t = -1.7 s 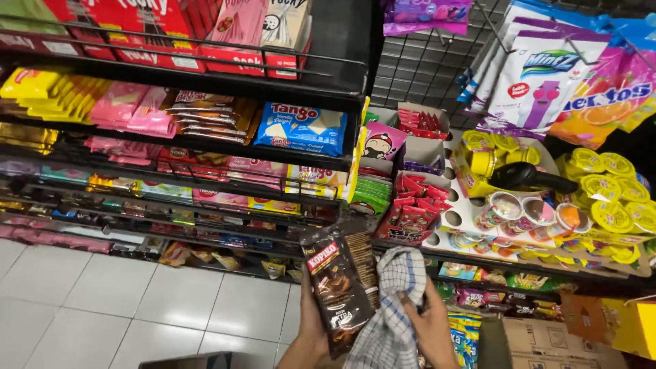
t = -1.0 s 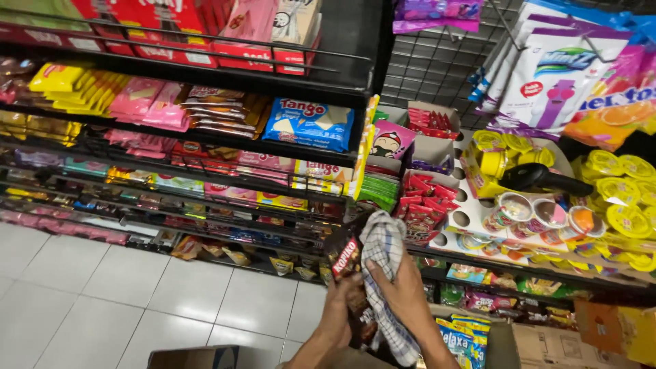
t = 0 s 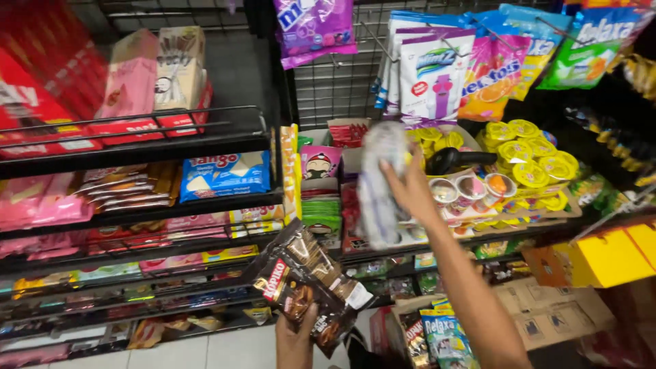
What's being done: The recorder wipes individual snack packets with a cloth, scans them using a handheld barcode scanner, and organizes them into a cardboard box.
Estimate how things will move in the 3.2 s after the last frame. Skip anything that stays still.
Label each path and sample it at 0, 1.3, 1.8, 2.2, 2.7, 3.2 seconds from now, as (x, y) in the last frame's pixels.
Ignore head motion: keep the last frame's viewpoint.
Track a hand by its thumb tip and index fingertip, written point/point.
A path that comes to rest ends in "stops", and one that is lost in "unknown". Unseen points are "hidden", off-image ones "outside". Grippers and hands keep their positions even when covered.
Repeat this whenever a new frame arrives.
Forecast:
dark brown Kopiko candy packet: (308, 287) (327, 225) (306, 247) (304, 247) (325, 228) (337, 208)
white and blue checked cloth: (381, 184) (366, 192) stops
black handheld barcode scanner: (454, 161) (403, 310) (377, 312) (372, 311) (392, 289) (425, 242)
left hand: (312, 308)/(303, 293) (328, 243)/(325, 234) (304, 261)/(301, 252) (306, 264)/(304, 256) (331, 247)/(326, 238) (343, 225)/(338, 218)
right hand: (388, 163)/(406, 142) (395, 328)/(398, 313) (371, 331)/(374, 307) (369, 325)/(371, 291) (391, 302)/(394, 273) (424, 260)/(429, 232)

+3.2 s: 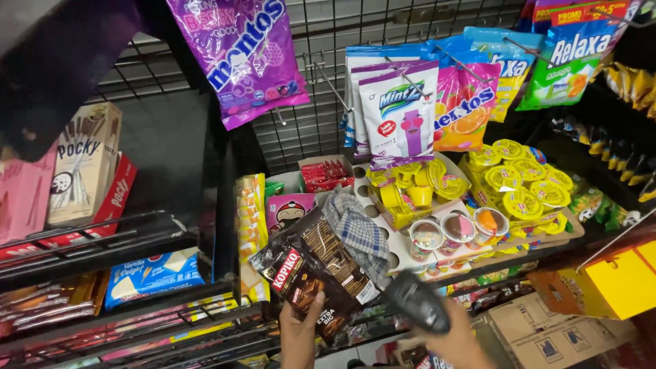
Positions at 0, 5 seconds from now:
right hand: (415, 330)/(418, 295) outside

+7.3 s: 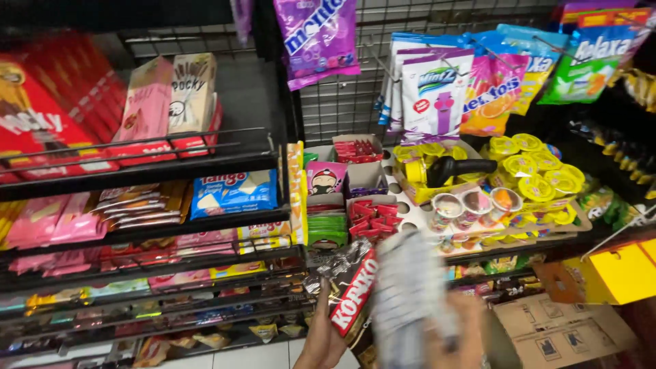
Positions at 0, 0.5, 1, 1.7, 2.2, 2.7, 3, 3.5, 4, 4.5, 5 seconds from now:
Kopiko cappuccino candy packet: (351, 289) (334, 308) (322, 313) (361, 291) (354, 291) (336, 278) (326, 293) (329, 306) (367, 305) (354, 352) (361, 355)
white and blue checked cloth: (410, 297) (355, 302) (356, 308) (349, 338) (364, 339) (356, 338) (360, 345) (393, 332) (409, 328) (372, 329) (377, 322)
left hand: (324, 284)/(358, 281) (326, 301)/(352, 292) (316, 308)/(343, 295) (295, 311)/(337, 290) (302, 308)/(344, 292) (300, 288)/(331, 276) (289, 291)/(322, 277) (281, 298)/(315, 281) (313, 294)/(341, 286) (339, 318)/(366, 312) (347, 320)/(370, 314)
right hand: (435, 317)/(451, 295) (355, 308)/(365, 286) (343, 314)/(354, 282) (335, 341)/(339, 321) (352, 343)/(352, 322) (354, 351)/(347, 328) (361, 342)/(361, 322) (381, 309)/(384, 296) (396, 331)/(405, 311) (362, 323)/(359, 298) (361, 319)/(360, 285)

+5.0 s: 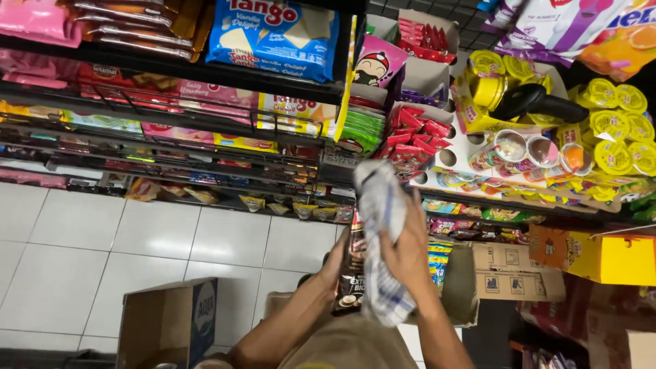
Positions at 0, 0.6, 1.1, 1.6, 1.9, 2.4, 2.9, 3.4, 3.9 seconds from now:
Kopiko cappuccino candy packet: (354, 261) (344, 222) (348, 246) (354, 244) (341, 220) (339, 222) (336, 223) (383, 189) (359, 177)
white and blue checked cloth: (383, 241) (362, 263) (379, 232) (379, 231) (372, 257) (446, 192) (433, 119) stops
black handheld barcode scanner: (535, 103) (535, 103) (535, 103) (535, 103) (535, 103) (535, 103) (533, 92) (587, 190) (413, 267)
left hand: (350, 226)/(374, 228) (322, 202)/(358, 206) (331, 212)/(367, 211) (342, 221)/(372, 222) (322, 205)/(349, 203) (327, 220)/(330, 208) (322, 228)/(321, 216) (369, 187)/(367, 182) (352, 175)/(351, 165)
right hand: (373, 237)/(385, 204) (368, 268)/(368, 239) (367, 224)/(386, 194) (366, 226)/(387, 196) (373, 236)/(380, 211) (442, 172)/(462, 153) (544, 100)/(553, 78) (569, 191)/(595, 189) (400, 282)/(403, 271)

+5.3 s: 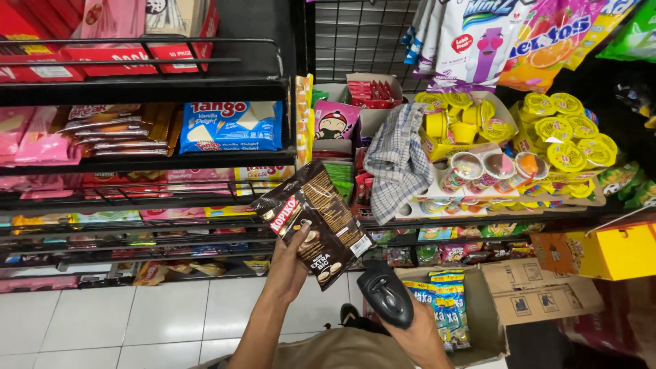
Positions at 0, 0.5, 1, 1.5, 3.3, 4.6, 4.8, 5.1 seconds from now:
Kopiko cappuccino candy packet: (313, 223) (305, 220) (322, 206) (372, 220) outside hidden hidden hidden
black handheld barcode scanner: (386, 294) (380, 283) (408, 250) (487, 122) (478, 131) stops
left hand: (306, 227)/(306, 216) (298, 225)/(299, 213) (316, 212)/(314, 200) (350, 210)/(369, 209) unknown
right hand: (380, 314)/(385, 291) (378, 304)/(383, 274) (408, 268)/(423, 236) (488, 135)/(498, 110) outside (442, 343)/(440, 340) (426, 359)/(427, 361) (416, 334)/(435, 338)

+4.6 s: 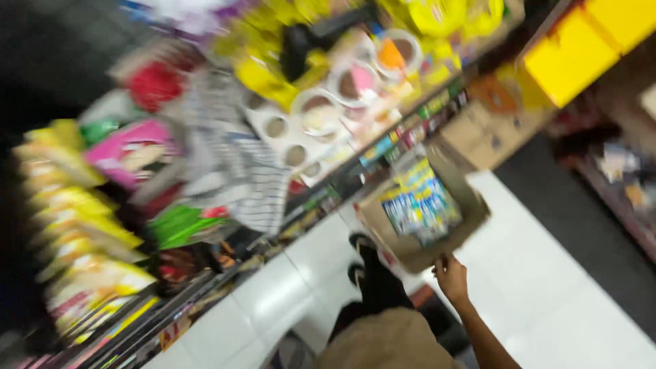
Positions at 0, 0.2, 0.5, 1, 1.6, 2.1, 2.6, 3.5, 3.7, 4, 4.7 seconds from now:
white and blue checked cloth: (231, 159) (231, 159) (231, 159) (231, 159) (231, 159) (224, 152) (235, 363) outside outside outside (241, 357)
blue Relaxa candy packet: (407, 213) (407, 213) (420, 219) (413, 220) (290, 287) (247, 343) (228, 322) outside outside outside outside
right hand: (437, 256)/(435, 253) (436, 268)/(439, 267) (421, 243)/(440, 236) (413, 241)/(416, 241) (341, 264)/(341, 249) (216, 140)/(206, 89) outside/(188, 360) outside outside outside outside

